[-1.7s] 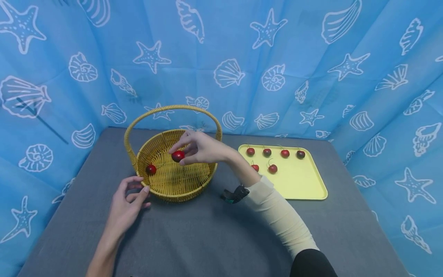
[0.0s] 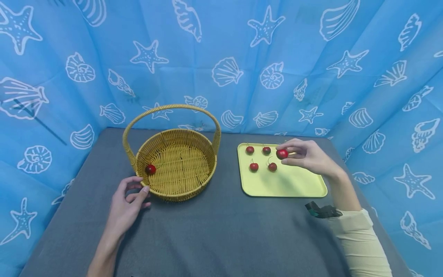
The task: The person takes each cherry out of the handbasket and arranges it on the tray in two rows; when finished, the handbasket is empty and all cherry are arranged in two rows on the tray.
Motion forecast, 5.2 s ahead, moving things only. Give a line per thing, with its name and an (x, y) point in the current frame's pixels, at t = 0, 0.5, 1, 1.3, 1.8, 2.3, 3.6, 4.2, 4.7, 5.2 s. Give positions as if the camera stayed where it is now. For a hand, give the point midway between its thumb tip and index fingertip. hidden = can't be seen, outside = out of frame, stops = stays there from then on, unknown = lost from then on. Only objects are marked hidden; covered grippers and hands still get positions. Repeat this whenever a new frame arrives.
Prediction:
red cherry: (282, 154) (290, 159) (289, 165) stops
right hand: (284, 156) (293, 161) (293, 166) (292, 168) (294, 168) (297, 164) (260, 150) (222, 147) (183, 145) (162, 144)

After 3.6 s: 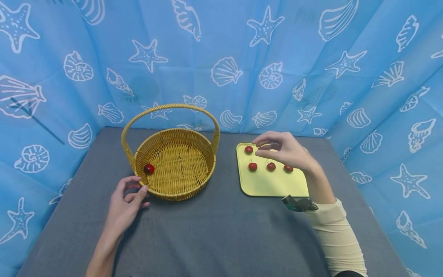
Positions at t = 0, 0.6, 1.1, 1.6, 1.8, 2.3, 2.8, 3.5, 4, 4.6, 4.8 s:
red cherry: (149, 169) (149, 169) (149, 169) (149, 169) (149, 169) (149, 169) (150, 171) (155, 160) (168, 158) (225, 150) (248, 147)
right hand: (259, 150) (221, 146) (182, 145) (160, 143) (156, 148) (155, 163) (154, 173) (158, 163) (170, 160) (229, 154) (251, 150)

